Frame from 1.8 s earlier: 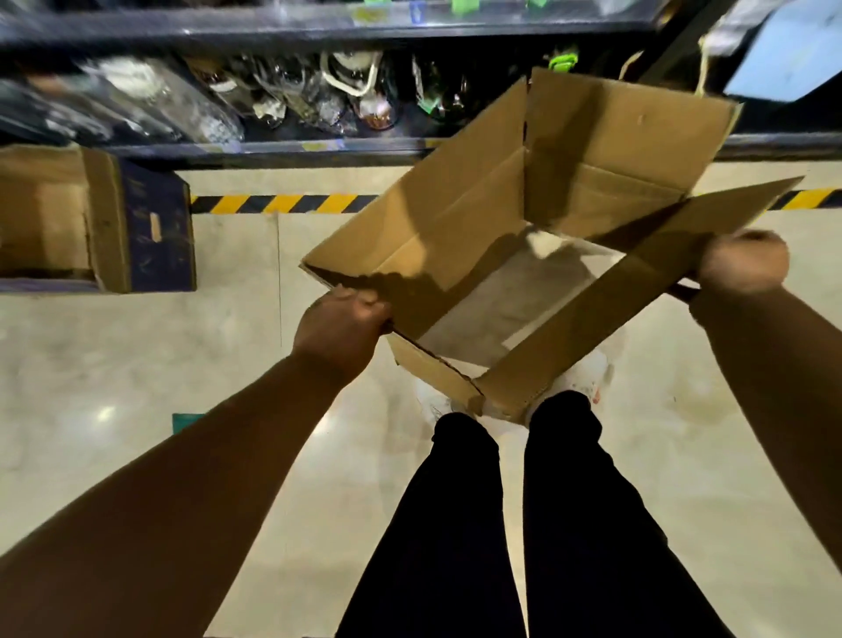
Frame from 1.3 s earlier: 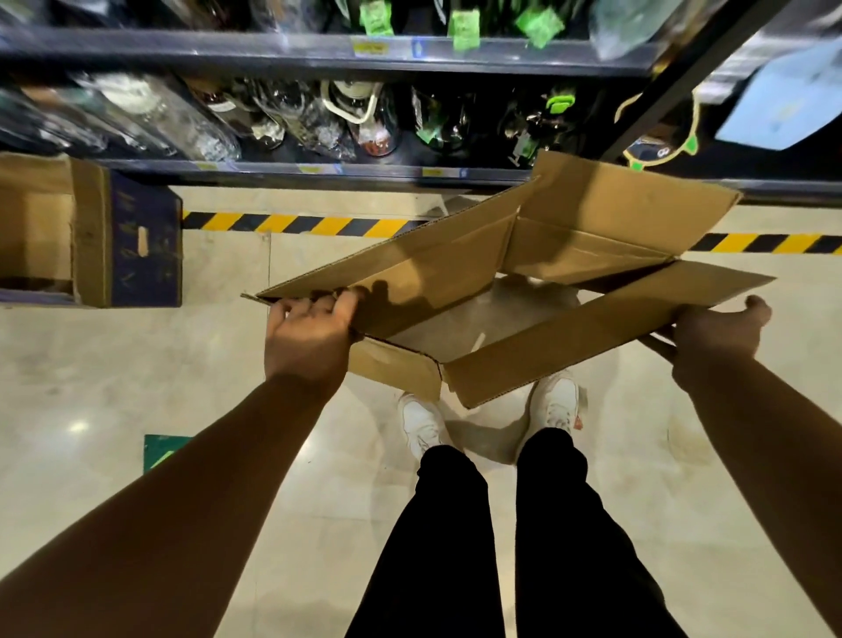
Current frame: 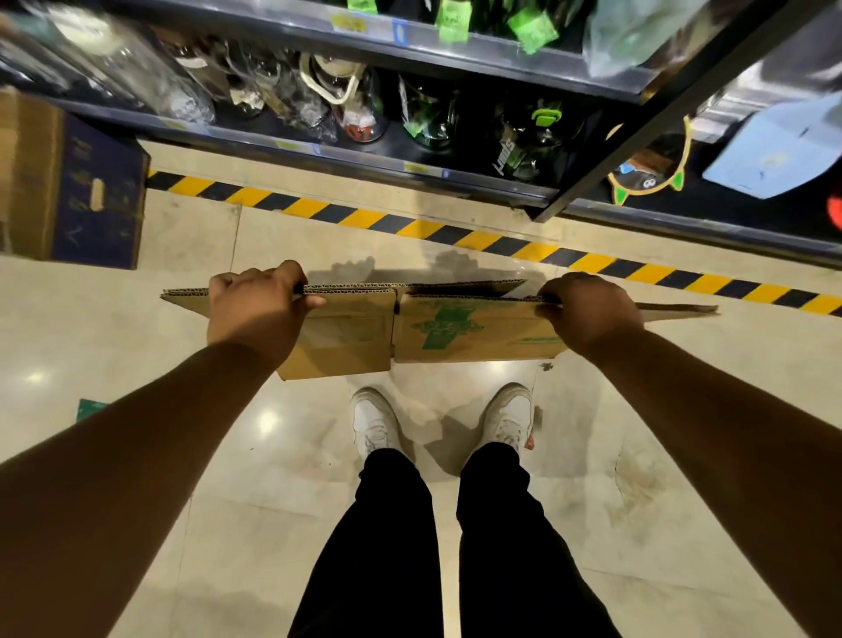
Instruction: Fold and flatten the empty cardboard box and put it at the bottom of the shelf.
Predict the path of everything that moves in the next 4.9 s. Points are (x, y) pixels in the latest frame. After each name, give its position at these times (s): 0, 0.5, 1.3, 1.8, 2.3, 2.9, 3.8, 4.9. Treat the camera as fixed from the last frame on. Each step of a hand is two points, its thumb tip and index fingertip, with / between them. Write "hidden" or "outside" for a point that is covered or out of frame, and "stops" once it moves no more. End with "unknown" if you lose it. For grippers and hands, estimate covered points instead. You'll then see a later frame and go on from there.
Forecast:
brown cardboard box with green print: (432, 325) (390, 284) (340, 238) (303, 163) (296, 140) (293, 134) stops
purple and brown cardboard box: (66, 184) (66, 184) (66, 184) (66, 184) (66, 184) (66, 184) outside outside
left hand: (317, 286)/(292, 287) (182, 266)/(180, 248) (101, 178)/(93, 130) (64, 118)/(25, 38) outside outside outside outside
right hand: (537, 303)/(541, 292) (455, 257)/(466, 253) (268, 164)/(271, 177) (217, 84)/(238, 82) (151, 93)/(181, 30) (10, 222)/(32, 175) (31, 241)/(65, 221) outside

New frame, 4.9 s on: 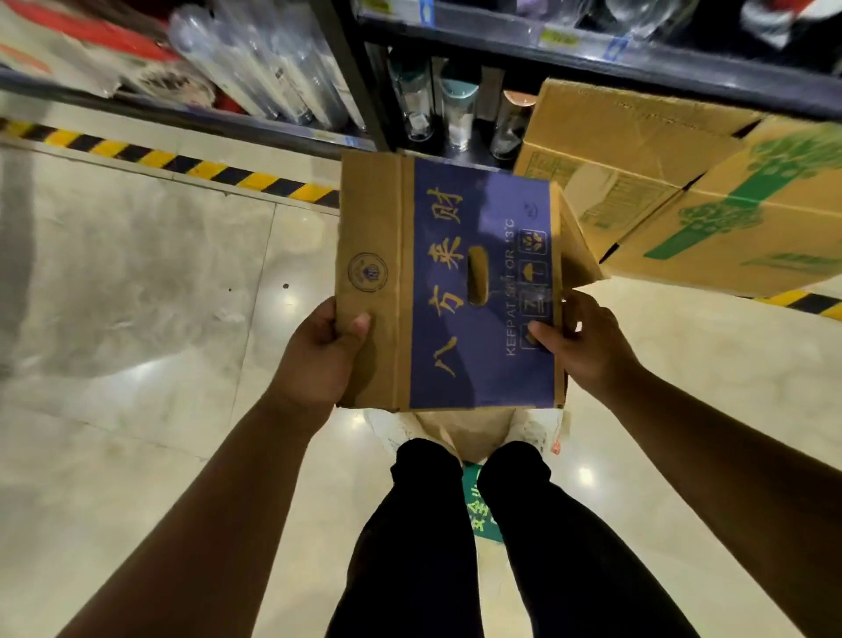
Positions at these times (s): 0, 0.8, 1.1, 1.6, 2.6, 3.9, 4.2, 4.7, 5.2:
purple and brown cardboard box: (454, 283) (373, 306) (354, 297) (360, 301) (376, 300) (328, 315) (293, 311) (353, 306) (472, 331)
left hand: (364, 309)/(370, 292) (417, 358)/(400, 301) (396, 350)/(376, 286) (413, 354)/(387, 299) (412, 347)/(384, 296) (407, 321)/(365, 238) (322, 296)/(285, 234) (256, 264)/(270, 222) (299, 277)/(303, 231)
right hand: (527, 320)/(548, 302) (434, 368)/(466, 339) (482, 378)/(498, 396) (473, 375)/(479, 369) (485, 327)/(523, 330) (459, 374)/(466, 366) (404, 380)/(414, 371) (485, 366)/(494, 360) (570, 366)/(630, 342)

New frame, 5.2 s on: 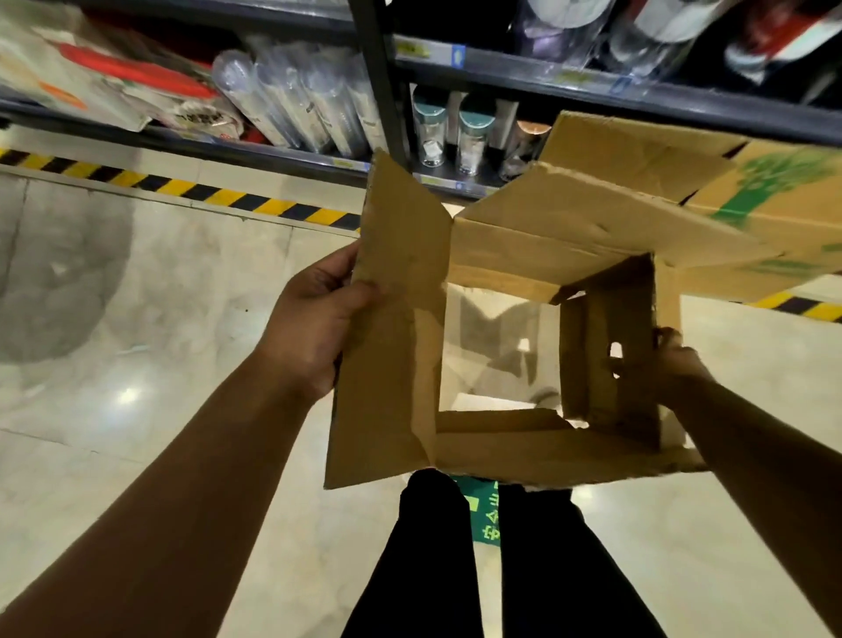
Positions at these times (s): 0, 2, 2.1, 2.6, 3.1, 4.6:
brown cardboard box with green print: (717, 184) (717, 184) (717, 184) (717, 184) (717, 184) (710, 216)
purple and brown cardboard box: (507, 335) (544, 328) (554, 320) (654, 292) (736, 222) (760, 222)
left hand: (386, 278)/(387, 239) (441, 272)/(426, 276) (478, 280)/(430, 262) (547, 252)/(547, 221) (663, 197)/(643, 187) (676, 208)/(683, 163)
right hand: (603, 363)/(654, 340) (662, 390)/(665, 370) (675, 373)/(673, 366) (793, 326)/(795, 334) outside (822, 216)/(827, 197)

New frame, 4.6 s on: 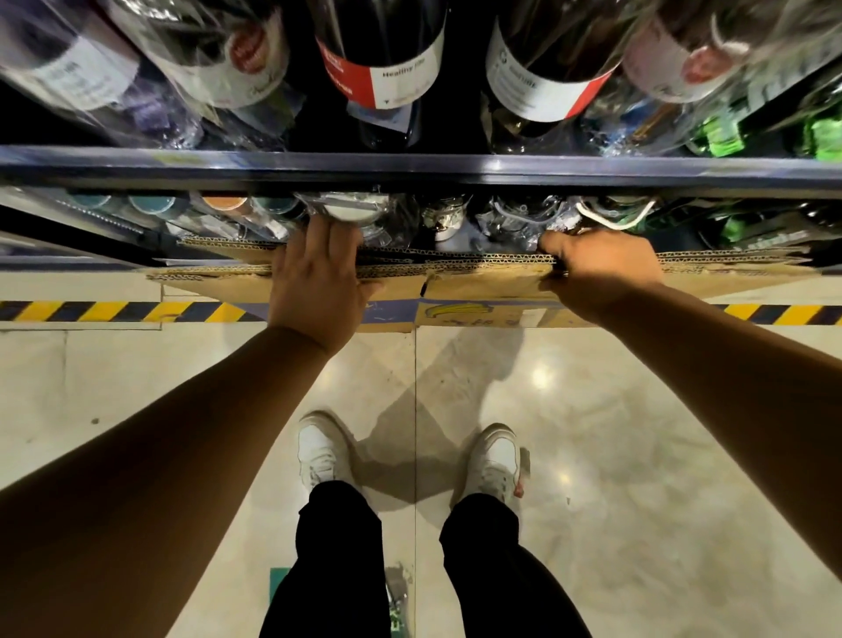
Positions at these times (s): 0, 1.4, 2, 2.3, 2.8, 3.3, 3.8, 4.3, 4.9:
brown cardboard box with green print: (480, 258) (167, 504) outside outside outside outside outside outside outside

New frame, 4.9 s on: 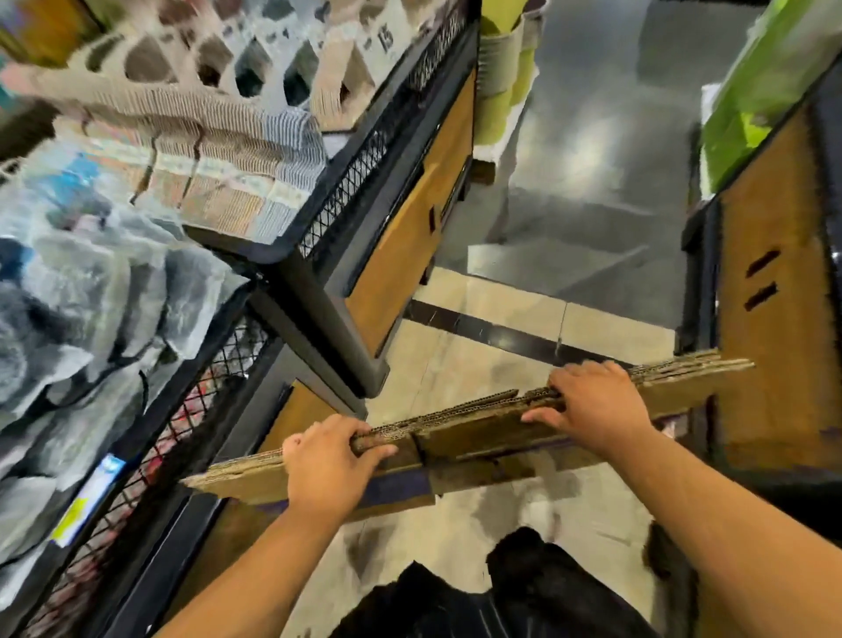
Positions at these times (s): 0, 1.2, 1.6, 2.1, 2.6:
brown cardboard box with green print: (467, 409) (436, 255) (428, 286) (406, 292) (400, 288)
purple and brown cardboard box: (467, 451) (448, 267) (438, 293) (422, 304) (422, 303)
left hand: (393, 439)/(371, 430) (419, 285)/(403, 296) (418, 315)/(406, 325) (393, 325)/(379, 336) (398, 332)/(370, 334)
right hand: (521, 411)/(549, 389) (458, 239)/(465, 229) (444, 268)/(446, 260) (420, 274)/(417, 263) (428, 273)/(414, 256)

